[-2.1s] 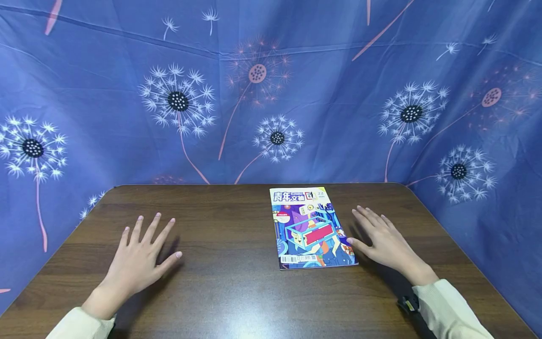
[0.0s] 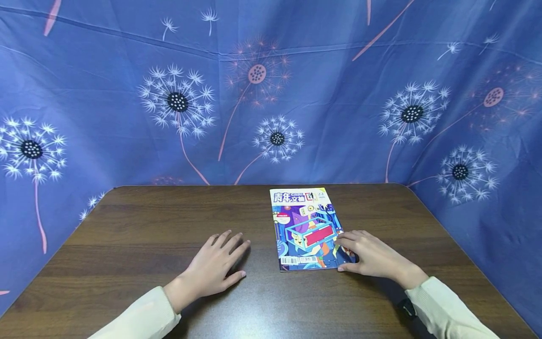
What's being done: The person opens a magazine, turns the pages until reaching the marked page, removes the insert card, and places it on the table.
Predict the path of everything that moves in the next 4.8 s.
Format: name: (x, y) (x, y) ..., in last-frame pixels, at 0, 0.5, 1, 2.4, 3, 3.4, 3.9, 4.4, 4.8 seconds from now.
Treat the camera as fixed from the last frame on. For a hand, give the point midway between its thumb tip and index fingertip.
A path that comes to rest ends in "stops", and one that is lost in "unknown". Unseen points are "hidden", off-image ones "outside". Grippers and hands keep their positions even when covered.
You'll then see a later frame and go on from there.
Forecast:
left hand: (252, 260) (266, 262) (279, 259) (295, 260) (295, 260) (295, 260) (297, 261) stops
right hand: (343, 258) (344, 259) (344, 259) (344, 260) (344, 259) (346, 257) (350, 251) (347, 243) (350, 239)

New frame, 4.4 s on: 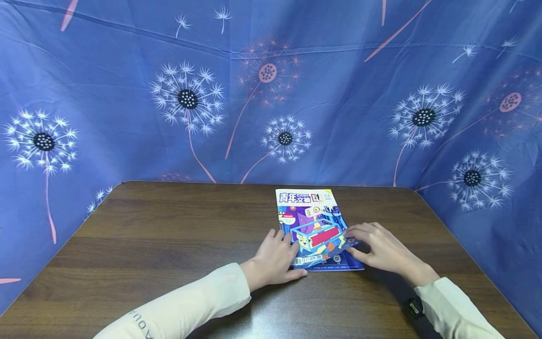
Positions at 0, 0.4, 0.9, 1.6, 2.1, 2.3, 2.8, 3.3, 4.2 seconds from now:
colorful magazine: (317, 227) (317, 228) (317, 227) (315, 227) (315, 227) (315, 227) (313, 227) (306, 226) (282, 228)
left hand: (306, 261) (305, 259) (306, 251) (306, 246) (306, 245) (305, 247) (300, 248) (294, 249) (288, 260)
right hand: (354, 246) (356, 242) (359, 231) (349, 250) (348, 256) (348, 257) (349, 261) (351, 260) (355, 256)

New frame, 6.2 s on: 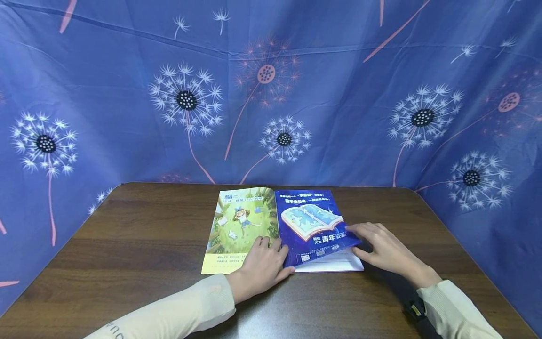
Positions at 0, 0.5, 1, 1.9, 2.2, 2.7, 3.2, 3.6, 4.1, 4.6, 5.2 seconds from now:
left hand: (294, 261) (293, 258) (295, 254) (299, 249) (299, 250) (298, 251) (297, 253) (295, 253) (296, 254) (291, 258) (295, 260)
right hand: (355, 241) (358, 235) (350, 247) (348, 260) (348, 261) (349, 261) (351, 262) (352, 262) (354, 260) (354, 256) (354, 250)

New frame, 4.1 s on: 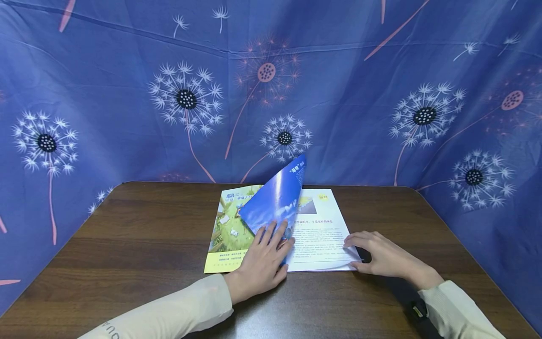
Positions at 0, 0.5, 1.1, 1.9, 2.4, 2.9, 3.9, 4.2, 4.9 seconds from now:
right hand: (354, 259) (354, 255) (354, 249) (355, 243) (355, 236) (355, 235) (349, 257) stops

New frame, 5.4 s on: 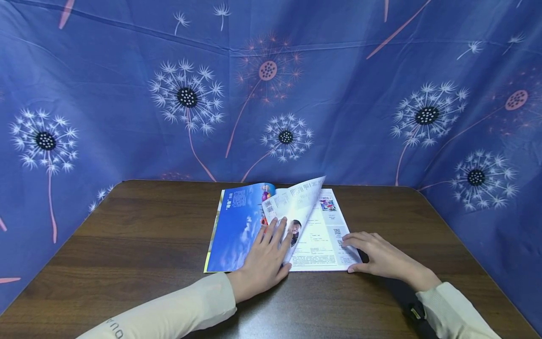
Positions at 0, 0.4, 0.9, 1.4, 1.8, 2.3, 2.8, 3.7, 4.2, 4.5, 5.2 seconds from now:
left hand: (297, 249) (298, 251) (296, 254) (294, 259) (296, 261) (299, 262) (297, 259) (300, 252) stops
right hand: (351, 261) (353, 262) (355, 258) (355, 252) (355, 248) (354, 245) (355, 239) (355, 236) (349, 248) (348, 254) (349, 257)

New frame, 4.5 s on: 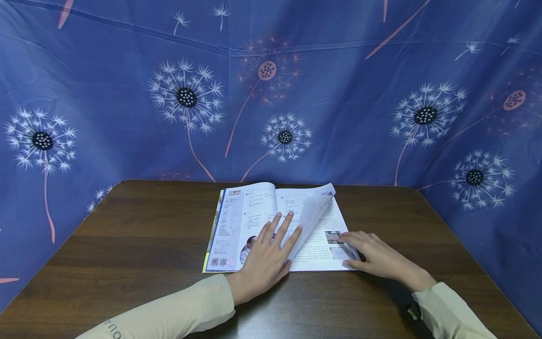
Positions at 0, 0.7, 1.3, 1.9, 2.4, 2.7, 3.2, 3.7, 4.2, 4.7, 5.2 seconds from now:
left hand: (302, 248) (299, 250) (300, 251) (299, 250) (295, 253) (294, 256) (289, 259) (293, 259) stops
right hand: (346, 254) (347, 257) (349, 260) (350, 260) (351, 263) (351, 263) (352, 263) (355, 258) (355, 251) (355, 247) (356, 242)

